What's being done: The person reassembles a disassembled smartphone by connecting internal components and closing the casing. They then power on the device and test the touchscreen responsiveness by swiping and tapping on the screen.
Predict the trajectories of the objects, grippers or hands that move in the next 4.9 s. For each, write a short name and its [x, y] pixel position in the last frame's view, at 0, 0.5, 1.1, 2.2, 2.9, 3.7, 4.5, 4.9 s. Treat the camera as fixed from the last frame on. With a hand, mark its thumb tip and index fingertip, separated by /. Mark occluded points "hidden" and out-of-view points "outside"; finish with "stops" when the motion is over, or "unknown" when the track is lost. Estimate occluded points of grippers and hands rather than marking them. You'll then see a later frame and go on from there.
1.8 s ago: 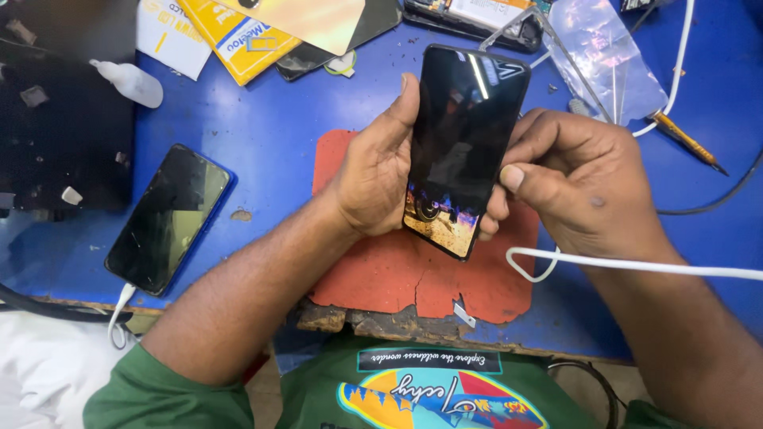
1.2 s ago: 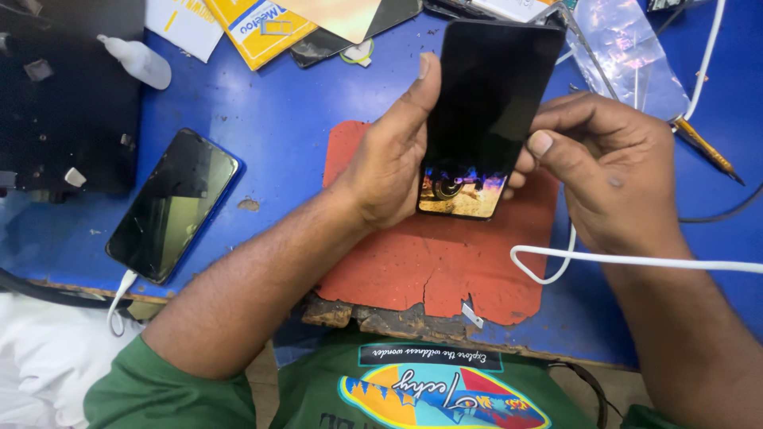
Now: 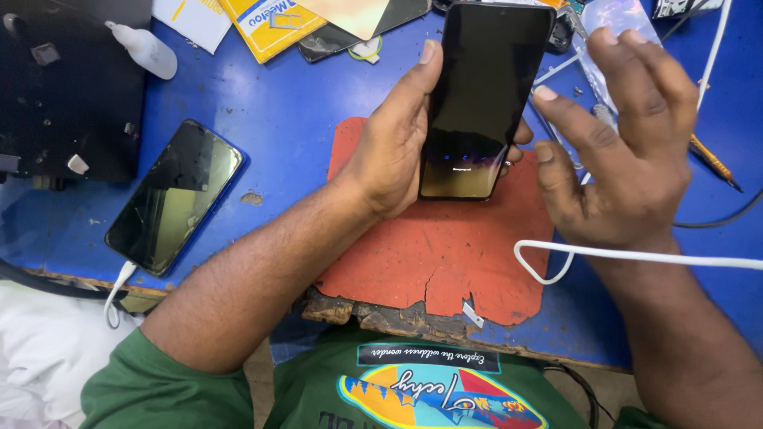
left hand: [424, 43]/[509, 77] [426, 50]/[504, 64] [425, 53]/[503, 57] [421, 52]/[494, 49] [423, 50]/[497, 51] [422, 49]/[513, 76] stops
right hand: [537, 134]/[540, 98] [519, 141]/[520, 122] [509, 149]/[508, 128] [511, 151]/[498, 122] [513, 153]/[499, 124] [504, 164]/[477, 140] [528, 160]/[493, 146] [518, 158]/[490, 144]

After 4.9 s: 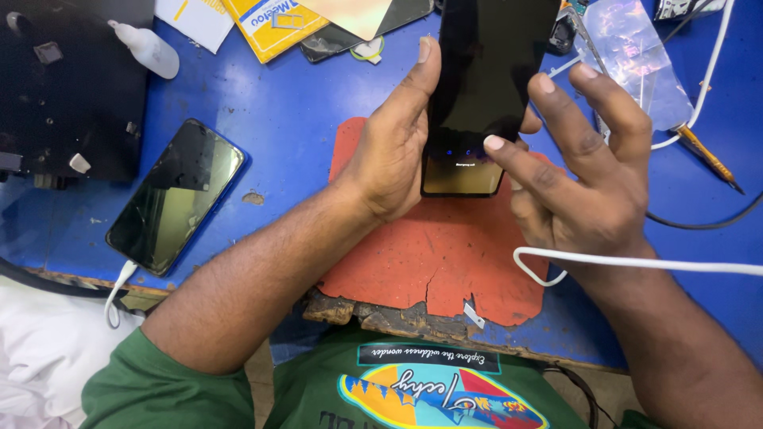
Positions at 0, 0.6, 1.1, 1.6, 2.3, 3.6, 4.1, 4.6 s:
left hand: [418, 44]/[512, 75] [411, 44]/[508, 73] [417, 46]/[507, 78] [420, 46]/[511, 82] [420, 51]/[497, 49] [421, 48]/[513, 72] [420, 45]/[512, 76] [421, 45]/[514, 78]
right hand: [521, 159]/[492, 145] [524, 170]/[494, 156] [541, 153]/[519, 139] [518, 157]/[495, 144] [519, 152]/[507, 122] [507, 165]/[475, 137] [516, 160]/[489, 145] [517, 154]/[492, 145]

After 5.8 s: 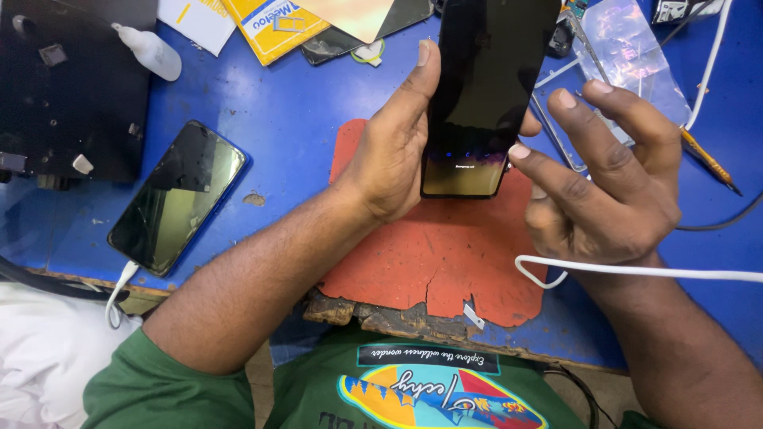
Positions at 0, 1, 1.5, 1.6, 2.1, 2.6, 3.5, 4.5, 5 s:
left hand: [419, 47]/[510, 78] [421, 49]/[506, 74] [423, 50]/[502, 59] [423, 50]/[503, 60] [427, 51]/[502, 58] [427, 52]/[503, 59] [422, 47]/[508, 66] [421, 51]/[516, 86] [421, 51]/[516, 81]
right hand: [546, 163]/[517, 148] [527, 155]/[516, 121] [524, 152]/[506, 127] [525, 153]/[511, 128] [522, 148]/[505, 126] [521, 152]/[507, 126] [499, 189]/[465, 169] [527, 159]/[498, 147] [507, 167]/[480, 144]

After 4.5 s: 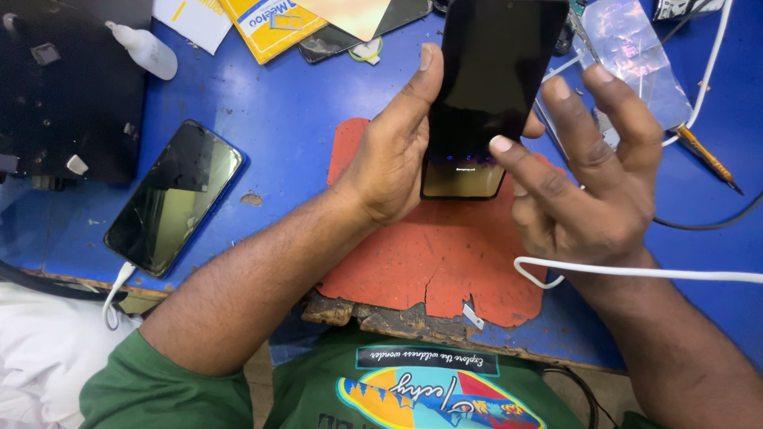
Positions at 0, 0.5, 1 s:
right hand: [525, 159]/[496, 147] [506, 167]/[478, 144] [515, 167]/[485, 144]

